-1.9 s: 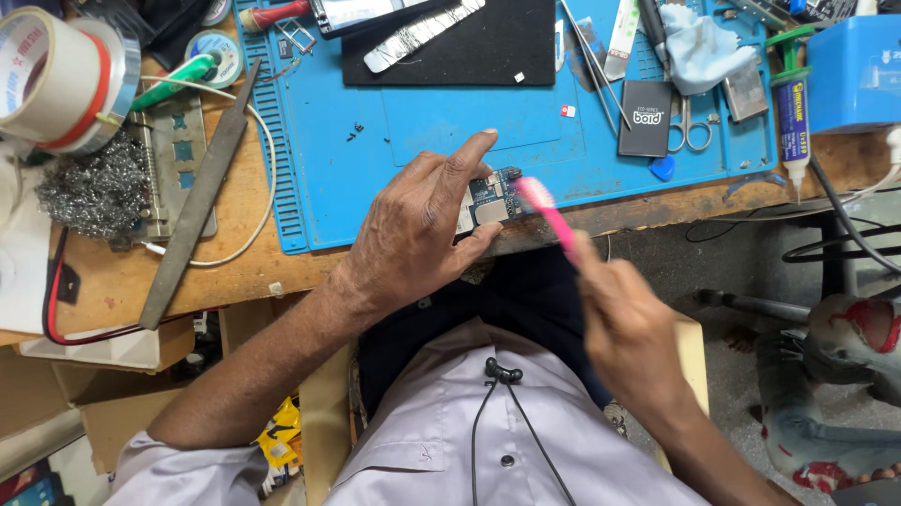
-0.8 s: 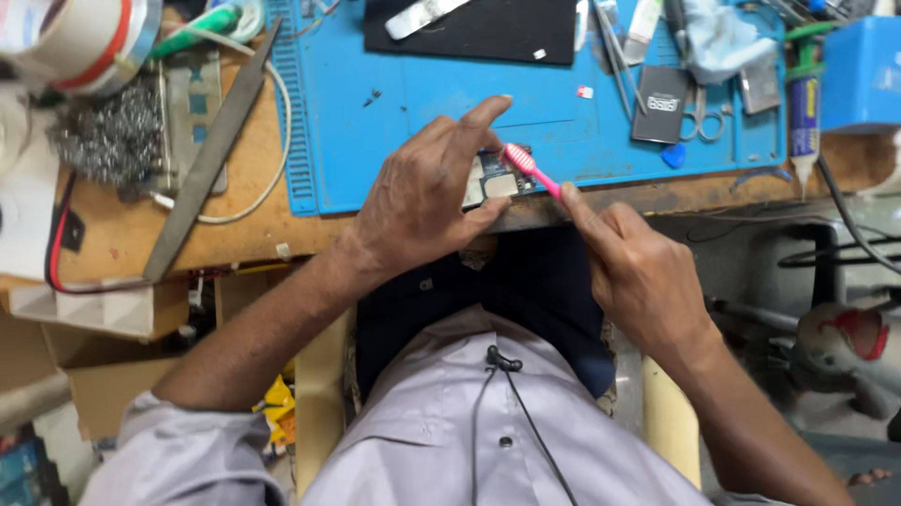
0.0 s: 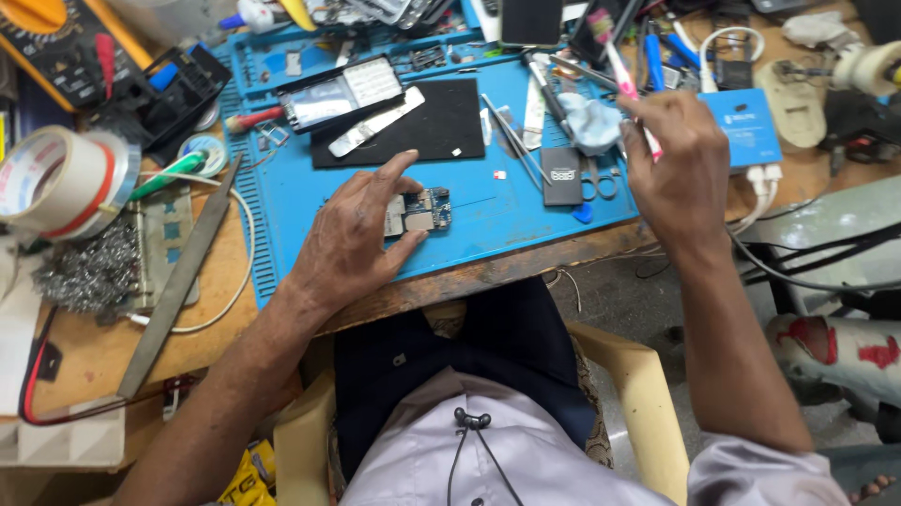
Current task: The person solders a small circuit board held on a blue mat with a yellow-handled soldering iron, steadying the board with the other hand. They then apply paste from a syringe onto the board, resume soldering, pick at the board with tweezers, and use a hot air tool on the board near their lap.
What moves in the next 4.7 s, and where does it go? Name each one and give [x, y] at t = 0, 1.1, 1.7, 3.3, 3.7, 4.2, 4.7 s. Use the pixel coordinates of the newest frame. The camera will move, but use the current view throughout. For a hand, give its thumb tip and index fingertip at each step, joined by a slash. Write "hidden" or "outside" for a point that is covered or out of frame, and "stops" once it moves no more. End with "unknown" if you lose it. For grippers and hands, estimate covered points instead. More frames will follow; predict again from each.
pink toothbrush: [629, 87] [613, 117] stops
phone circuit board: [394, 215] [384, 205] [367, 205] stops
flux paste syringe with green plunger: [672, 164] [672, 164] [672, 164] [715, 157] [579, 203] [570, 207] [568, 207]
left hand: [419, 235]/[410, 151] [405, 217]/[408, 170] [471, 237]/[469, 231] [360, 235]/[340, 192] [439, 263]/[449, 241] [450, 285]/[467, 246] [456, 281]/[476, 244]
right hand: [623, 133]/[621, 107] [513, 241]/[478, 218] [576, 254]/[578, 235] [681, 155]/[765, 98] [587, 201]/[662, 171] [573, 206]/[645, 179] [569, 207]/[639, 182]

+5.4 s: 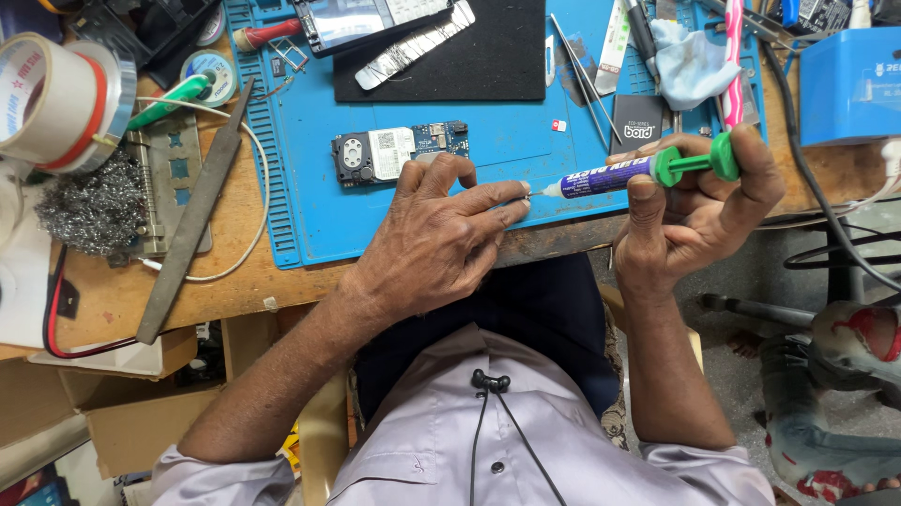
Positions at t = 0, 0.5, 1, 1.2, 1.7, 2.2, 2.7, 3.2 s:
right hand: [636, 176]/[737, 151] [647, 175]/[753, 149] [642, 178]/[745, 155] [641, 180]/[743, 158] [644, 181]/[748, 156] [642, 180]/[748, 155] [641, 181]/[750, 155] [644, 185]/[753, 161]

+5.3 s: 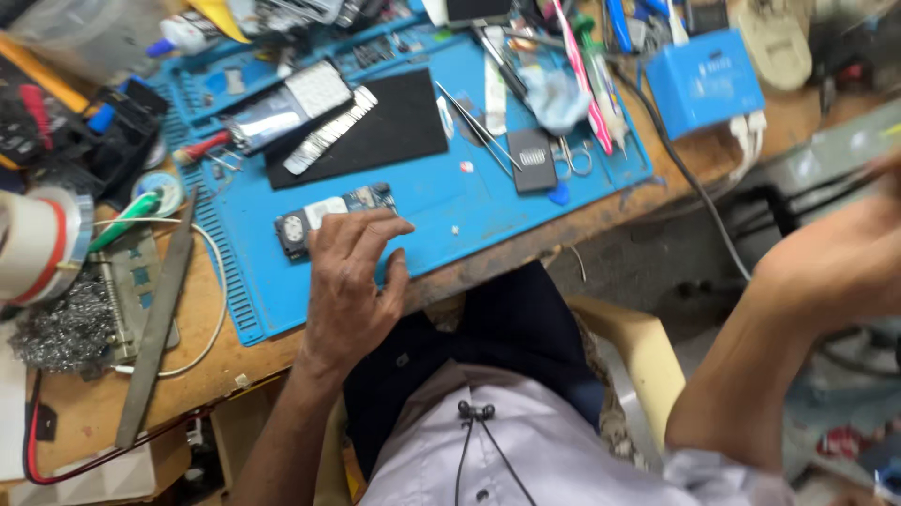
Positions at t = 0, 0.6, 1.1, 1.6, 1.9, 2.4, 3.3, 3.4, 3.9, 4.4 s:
yellow-handled soldering iron: hidden [693, 194] [598, 123] [568, 108] [582, 104] [494, 131] [489, 131] [489, 134] [515, 125] [672, 211]
white strip wound with solder wire: [331, 131] [331, 131] [340, 119] [345, 118] [347, 121] [349, 124] [351, 119] [351, 122] [351, 123] [335, 132]
left hand: [398, 254]/[408, 228] [402, 252]/[409, 227] [325, 156]/[315, 134] [323, 155]/[324, 143] [329, 163]/[334, 152] [332, 161]/[335, 153] [334, 155]/[338, 150] [333, 155]/[339, 152] [336, 158]/[338, 152] [425, 253]/[434, 238]

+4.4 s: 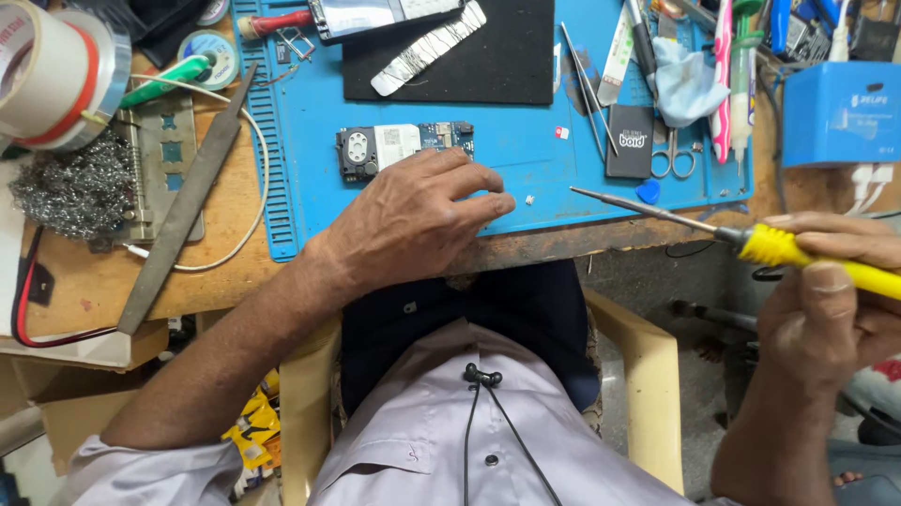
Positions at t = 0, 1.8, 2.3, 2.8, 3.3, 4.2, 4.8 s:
yellow-handled soldering iron: [766, 245] [869, 226] [843, 230] [819, 232] [806, 234] [782, 229] [780, 230]
metal tweezers: [590, 93] [590, 93] [497, 190] [497, 181] [514, 182] [486, 185] [460, 198]
left hand: [488, 215]/[504, 201] [540, 101]/[552, 97] [492, 188]/[484, 181] [497, 197]/[499, 178] [513, 199]/[510, 182] [462, 189]/[484, 168] [442, 219]/[487, 196]
right hand: [833, 265]/[814, 247] outside/[883, 232] [860, 275]/[822, 244] [843, 269]/[805, 240] [834, 265]/[799, 239] [819, 255]/[787, 237] [817, 252]/[787, 241]

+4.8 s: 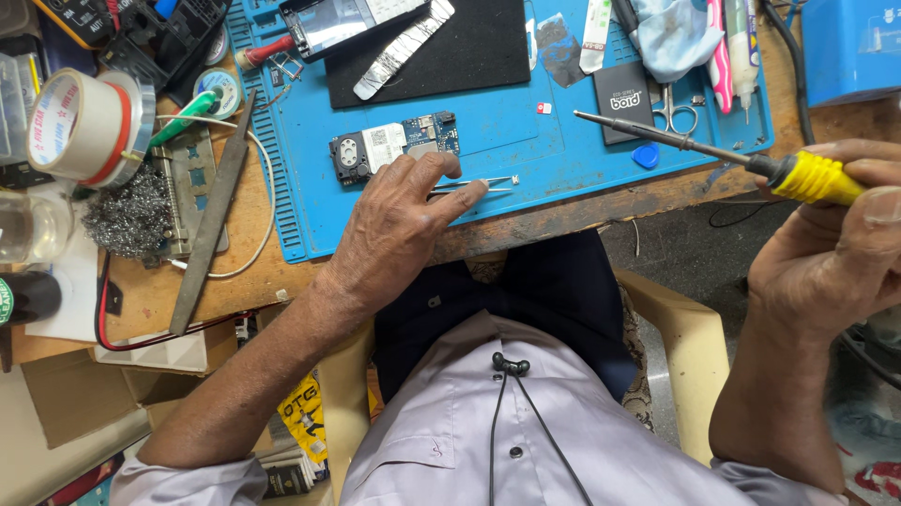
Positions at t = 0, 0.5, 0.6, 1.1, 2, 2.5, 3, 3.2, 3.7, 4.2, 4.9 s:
yellow-handled soldering iron: [805, 177] [793, 177] [786, 178] [739, 186] [702, 198] [686, 185] [680, 183] [680, 180] stops
metal tweezers: [453, 187] [455, 186] [456, 185] [456, 177] [471, 175] stops
left hand: [440, 210]/[479, 182] [441, 213]/[492, 178] [446, 214]/[493, 177] [441, 199]/[497, 175] [447, 196]/[489, 166] [453, 189]/[490, 166] [452, 190]/[489, 166] [452, 191]/[488, 165] stops
right hand: [848, 197]/[817, 189] [839, 193]/[814, 189] [837, 194]/[813, 191] [804, 198]/[792, 196] [743, 196]/[757, 187] [721, 177]/[735, 172] [719, 172]/[727, 172] [721, 171]/[730, 171] [724, 173]/[736, 173] stops

